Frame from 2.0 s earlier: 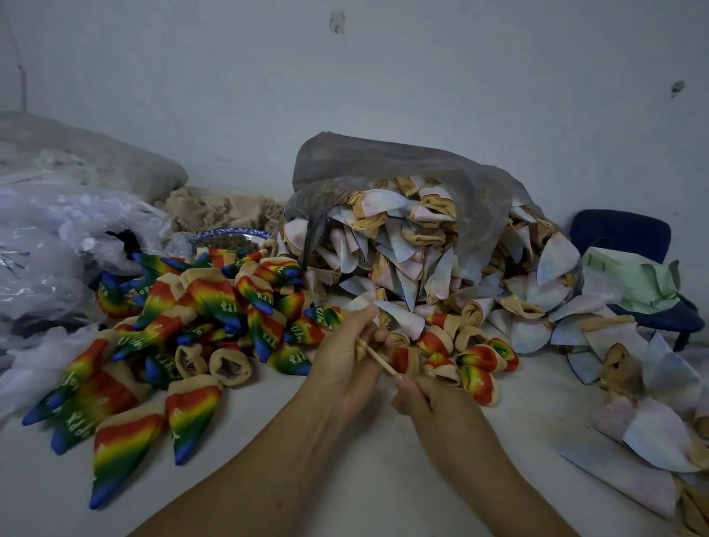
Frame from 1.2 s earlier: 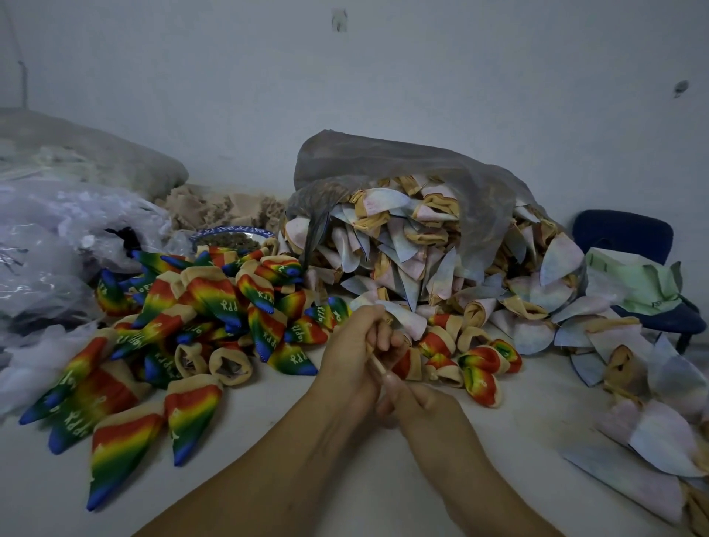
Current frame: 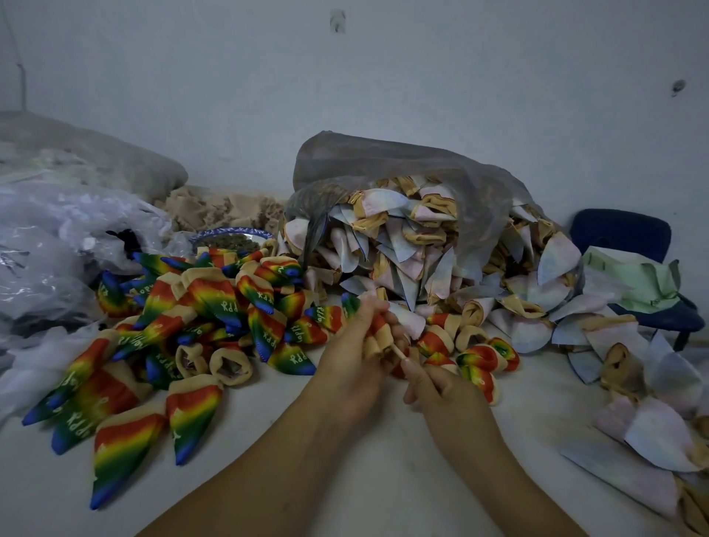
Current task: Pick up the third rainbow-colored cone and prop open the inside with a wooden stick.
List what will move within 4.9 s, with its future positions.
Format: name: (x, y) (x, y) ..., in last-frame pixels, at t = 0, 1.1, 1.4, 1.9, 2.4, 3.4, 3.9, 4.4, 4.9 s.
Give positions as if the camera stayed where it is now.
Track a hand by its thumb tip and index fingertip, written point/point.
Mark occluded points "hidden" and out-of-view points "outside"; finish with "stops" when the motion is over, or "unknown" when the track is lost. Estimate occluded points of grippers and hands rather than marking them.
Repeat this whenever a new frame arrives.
wooden stick: (401, 357) (406, 358) (408, 360) (424, 351) (401, 364) (418, 347) (425, 345) (404, 357) (397, 366)
rainbow fabric cone: (373, 328) (382, 317) (380, 323) (377, 323) (380, 326) (369, 311) (374, 309) (363, 322) (346, 334)
left hand: (370, 294)/(398, 308) (362, 292)/(375, 333) (363, 302)/(379, 337) (367, 305)/(374, 352) (362, 304)/(373, 352) (350, 304)/(371, 313) (376, 309)/(397, 359) (362, 313)/(383, 321) (361, 329)/(365, 300)
right hand: (413, 359)/(406, 398) (407, 361)/(400, 395) (409, 362)/(404, 394) (436, 358)/(417, 341) (403, 370)/(386, 368) (430, 358)/(420, 364) (436, 355)/(422, 360) (427, 367)/(430, 386) (422, 378)/(438, 395)

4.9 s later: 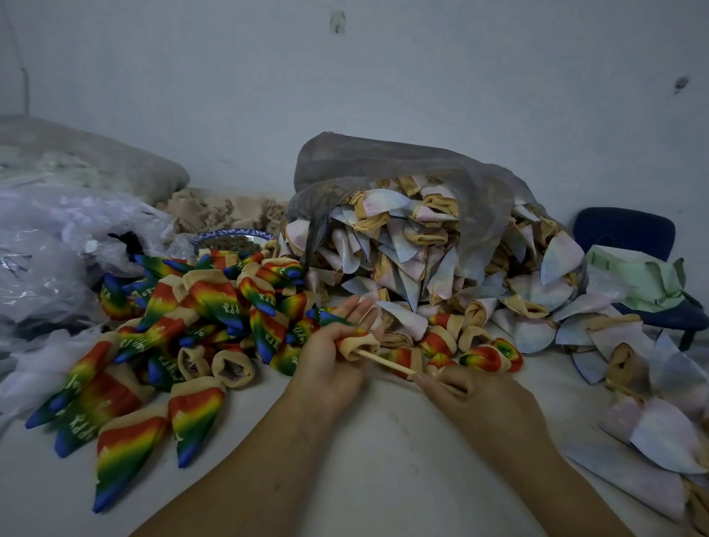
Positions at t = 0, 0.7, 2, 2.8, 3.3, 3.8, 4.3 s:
wooden stick: (399, 368) (423, 357) (479, 310) (428, 321) (450, 353) (445, 317) (409, 334)
rainbow fabric cone: (348, 335) (387, 323) (417, 347) (397, 344) (415, 333) (414, 338) (340, 315)
left hand: (363, 330)/(367, 302) (400, 321)/(415, 328) (408, 323)/(424, 332) (390, 317)/(402, 326) (408, 321)/(425, 324) (406, 322)/(416, 326) (347, 302)/(364, 305)
right hand: (424, 380)/(440, 397) (442, 362)/(441, 394) (456, 332)/(440, 333) (417, 346)/(407, 366) (431, 345)/(421, 385) (423, 349)/(426, 359) (438, 355)/(428, 384)

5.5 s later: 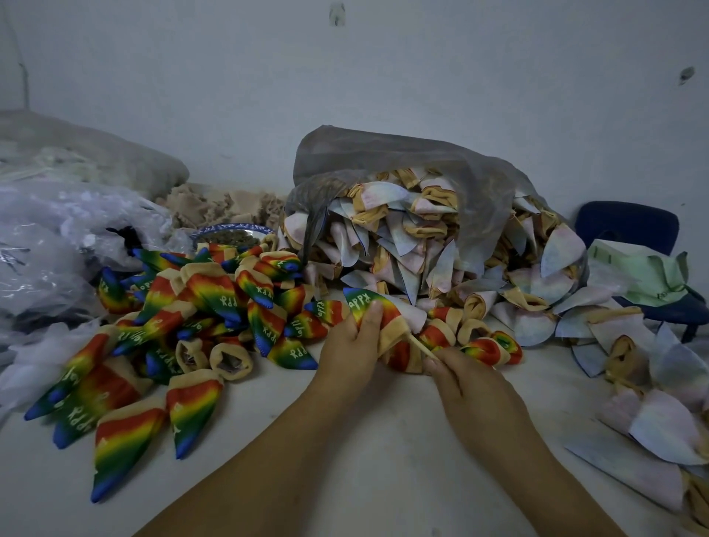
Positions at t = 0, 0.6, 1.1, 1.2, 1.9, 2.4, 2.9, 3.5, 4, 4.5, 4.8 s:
wooden stick: (425, 350) (421, 346) (441, 336) (438, 330) (435, 331) (463, 323) (464, 324) (480, 308) (463, 307) (471, 324) (471, 339)
rainbow fabric cone: (380, 317) (374, 310) (376, 313) (372, 308) (258, 272) (306, 333) stops
rainbow fabric cone with pale lining: (410, 314) (410, 314) (410, 314) (410, 314) (410, 314) (410, 314) (430, 308) (457, 343) (442, 341) stops
left hand: (372, 298)/(381, 338) (372, 299)/(394, 333) (380, 302)/(405, 350) (379, 299)/(408, 342) (322, 275)/(363, 289) (395, 325)/(407, 315) (406, 309)/(416, 296) (449, 336)/(450, 304) (415, 326)/(431, 325) (420, 315)/(443, 337) (432, 331)/(444, 332)
right hand: (428, 355)/(432, 378) (426, 353)/(413, 354) (454, 346)/(448, 352) (453, 343)/(446, 345) (447, 350)/(452, 368) (474, 353)/(470, 332) (474, 350)/(467, 332) (462, 325)/(442, 330) (447, 334)/(440, 343) (455, 331)/(436, 335) (450, 335)/(437, 340)

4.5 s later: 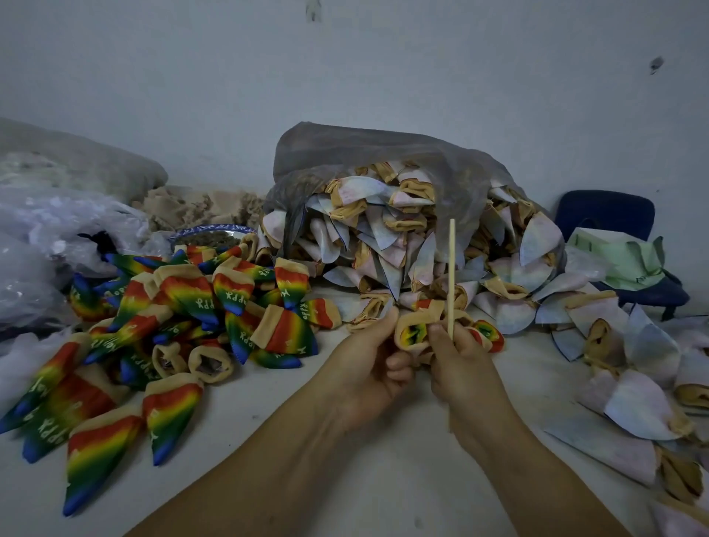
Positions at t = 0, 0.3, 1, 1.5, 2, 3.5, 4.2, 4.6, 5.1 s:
wooden stick: (451, 316) (450, 330) (457, 313) (420, 297) (449, 290) (463, 314) (431, 294) (368, 340) (376, 351)
rainbow fabric cone with pale lining: (413, 332) (415, 335) (419, 340) (407, 334) (405, 333) (416, 337) (374, 322) (319, 323) (328, 321)
left hand: (400, 309)/(421, 329) (412, 324)/(424, 324) (423, 327)/(417, 329) (400, 323)/(408, 319) (393, 323)/(410, 322) (402, 326)/(420, 326) (376, 296)/(386, 319) (325, 289)/(338, 282) (310, 280)/(345, 302)
right hand: (436, 323)/(417, 327) (430, 327)/(417, 333) (436, 315)/(414, 326) (402, 327)/(412, 343) (415, 317)/(414, 322) (439, 311)/(423, 324) (421, 324)/(415, 351) (397, 353)/(409, 391) (395, 358)/(412, 393)

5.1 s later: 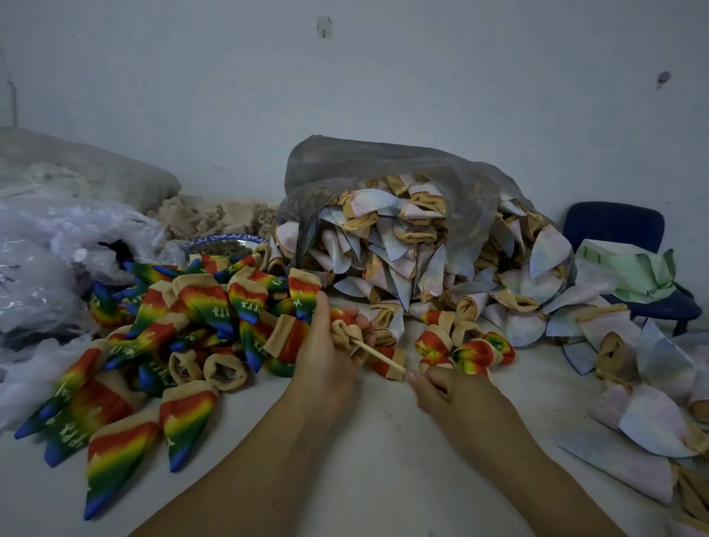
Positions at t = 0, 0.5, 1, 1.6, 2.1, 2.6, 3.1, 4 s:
wooden stick: (388, 361) (382, 360) (386, 357) (386, 359) (390, 353) (389, 358) (386, 359) (371, 357)
rainbow fabric cone with pale lining: (345, 331) (349, 326) (341, 324) (342, 331) (336, 322) (345, 317) (315, 323) (317, 312)
left hand: (324, 290)/(357, 312) (357, 303)/(372, 321) (351, 306)/(355, 301) (361, 306)/(378, 313) (360, 308)/(379, 320) (385, 315)/(401, 352) (353, 305)/(352, 333) (357, 302)/(358, 330)
right hand: (407, 368)/(424, 403) (393, 366)/(397, 395) (401, 363)/(409, 392) (402, 367)/(412, 392) (408, 363)/(425, 392) (390, 364)/(389, 391) (402, 374)/(402, 382) (386, 371)/(374, 389)

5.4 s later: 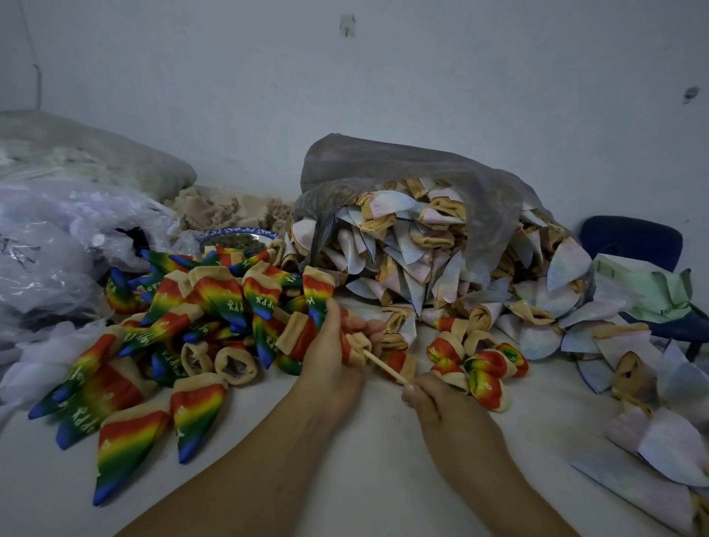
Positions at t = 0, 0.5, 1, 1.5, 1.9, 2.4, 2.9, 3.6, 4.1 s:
wooden stick: (390, 371) (413, 354) (403, 355) (405, 365) (426, 359) (431, 356) (427, 351) (420, 342) (423, 358)
rainbow fabric cone with pale lining: (349, 343) (359, 332) (341, 325) (346, 328) (378, 339) (380, 334) (377, 317) (358, 294) (346, 285)
left hand: (336, 296)/(366, 325) (325, 292)/(359, 330) (326, 294)/(356, 314) (323, 291)/(364, 304) (390, 324)/(402, 312) (393, 319)/(407, 343) (403, 321)/(407, 346) (377, 303)/(388, 331) (341, 296)/(378, 307)
right hand: (409, 380)/(403, 396) (429, 363)/(443, 395) (439, 373)/(455, 398) (427, 373)/(460, 406) (439, 367)/(453, 398) (444, 358)/(460, 396) (447, 361)/(447, 400) (448, 357)/(440, 392) (443, 377)/(429, 374)

